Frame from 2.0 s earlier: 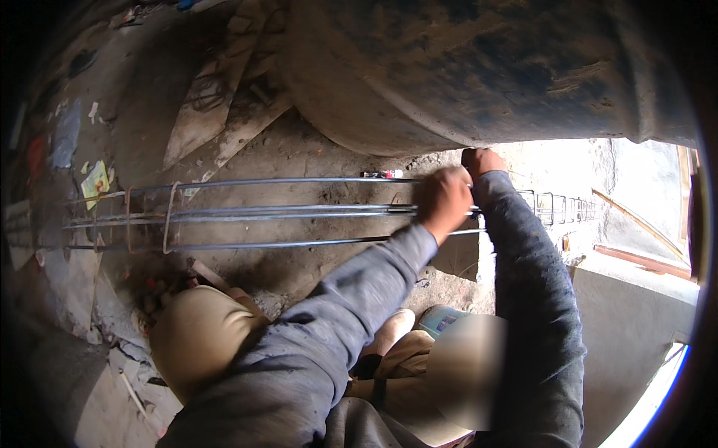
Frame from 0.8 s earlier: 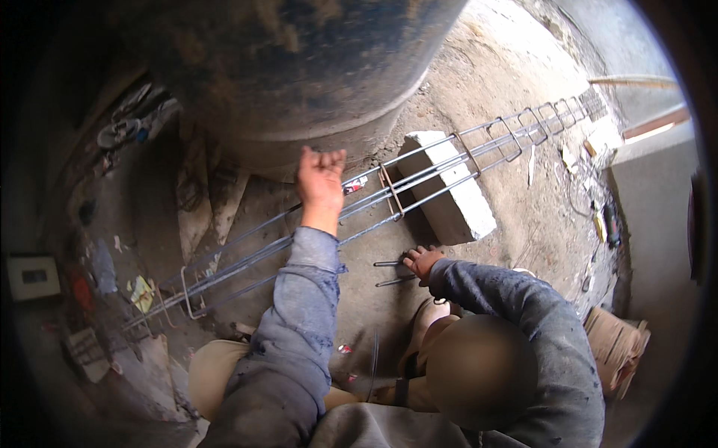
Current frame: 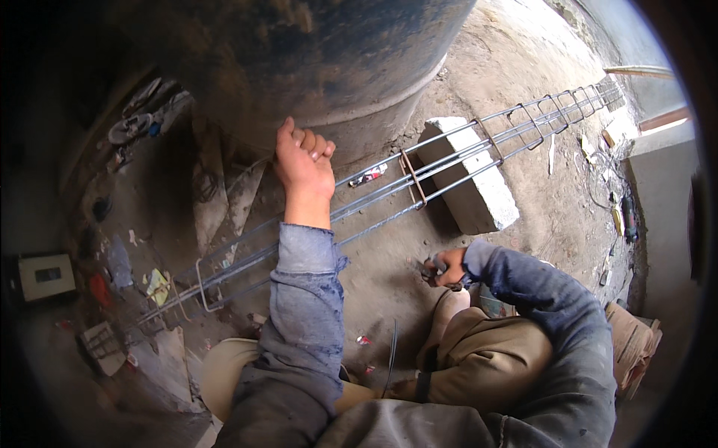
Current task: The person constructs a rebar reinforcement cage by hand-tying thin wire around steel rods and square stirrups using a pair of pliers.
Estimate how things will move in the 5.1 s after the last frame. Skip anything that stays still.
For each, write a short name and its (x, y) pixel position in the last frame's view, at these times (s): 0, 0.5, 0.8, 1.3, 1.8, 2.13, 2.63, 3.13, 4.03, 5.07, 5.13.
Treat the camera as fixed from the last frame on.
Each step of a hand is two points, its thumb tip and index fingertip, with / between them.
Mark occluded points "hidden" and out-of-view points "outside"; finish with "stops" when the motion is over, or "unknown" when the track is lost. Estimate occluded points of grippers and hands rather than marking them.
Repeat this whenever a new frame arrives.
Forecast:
black-handled pliers: (435, 272) (469, 109) (448, 104) (435, 108) (431, 110) (430, 112) (419, 112) (426, 112) (411, 116) hidden hidden
thin tie wire: hidden (251, 150) (233, 158) (206, 159) (201, 155) hidden hidden hidden hidden hidden hidden
left hand: (291, 116)/(297, 143) (284, 95)/(295, 130) (270, 98)/(281, 137) (269, 91)/(274, 142) (271, 91)/(281, 139) (292, 91)/(302, 125) (421, 52)/(405, 50) (500, 58)/(481, 31) (431, 126)/(426, 113) (425, 117)/(410, 96) (435, 118)/(422, 96)
right hand: (437, 285)/(431, 277) (467, 109)/(476, 63) (439, 103)/(464, 55) (416, 105)/(454, 57) (417, 101)/(451, 61) (413, 95)/(421, 79) (402, 109)/(397, 80) (392, 83)/(386, 92) (413, 82)/(393, 94) (387, 92)/(410, 56) (404, 87)/(423, 47)

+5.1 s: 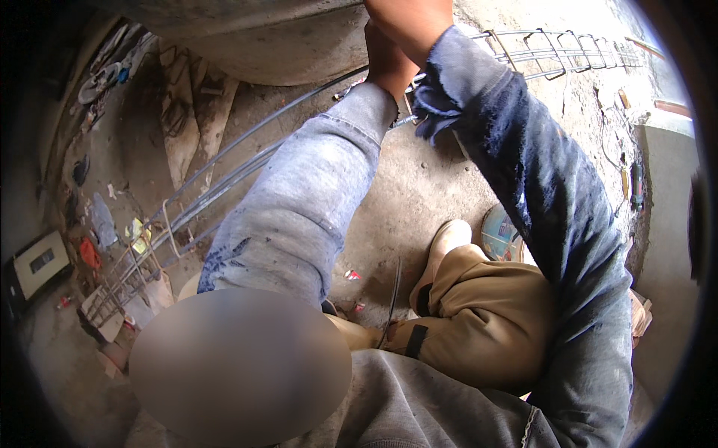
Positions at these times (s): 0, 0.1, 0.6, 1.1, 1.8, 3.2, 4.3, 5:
black-handled pliers: hidden hidden (412, 22) (424, 21) (413, 22) (424, 23) hidden outside
thin tie wire: hidden hidden hidden (196, 80) outside hidden hidden hidden
left hand: (431, 18)/outside (444, 21)/outside (445, 32)/outside (461, 29)/(455, 15) (425, 7)/outside (459, 9)/outside outside (465, 4)/outside
right hand: outside outside (417, 9)/outside outside outside outside outside outside

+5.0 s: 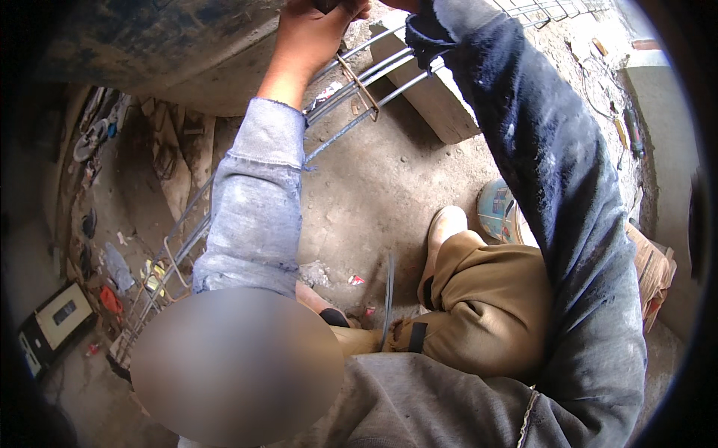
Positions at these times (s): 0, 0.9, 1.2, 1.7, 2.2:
black-handled pliers: (328, 8) (148, 46) (281, 198) (337, 253) (344, 237)
right hand: outside (384, 117)/(384, 111) (436, 231)/(420, 201) (387, 246)/(365, 225) (431, 224)/(414, 208)

